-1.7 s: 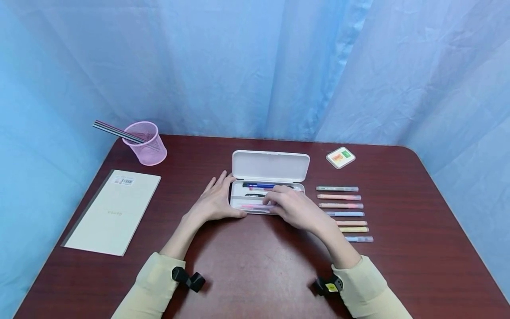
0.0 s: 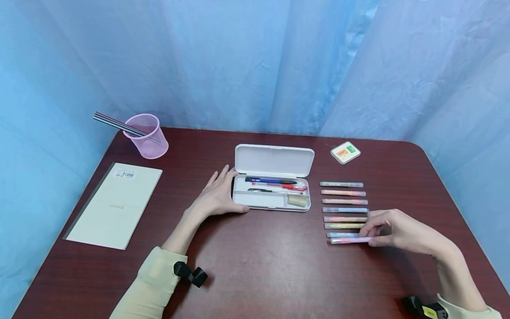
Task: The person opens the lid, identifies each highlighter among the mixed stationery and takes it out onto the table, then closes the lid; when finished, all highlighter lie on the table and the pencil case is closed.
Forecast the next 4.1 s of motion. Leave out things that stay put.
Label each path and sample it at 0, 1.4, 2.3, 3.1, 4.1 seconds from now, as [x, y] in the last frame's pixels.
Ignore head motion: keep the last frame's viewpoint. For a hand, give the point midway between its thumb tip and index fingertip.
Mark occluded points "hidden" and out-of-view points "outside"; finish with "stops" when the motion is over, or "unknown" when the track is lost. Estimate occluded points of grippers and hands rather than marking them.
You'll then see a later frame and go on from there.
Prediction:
right hand: [366, 241] [365, 241] [365, 240] [335, 182] [306, 152]

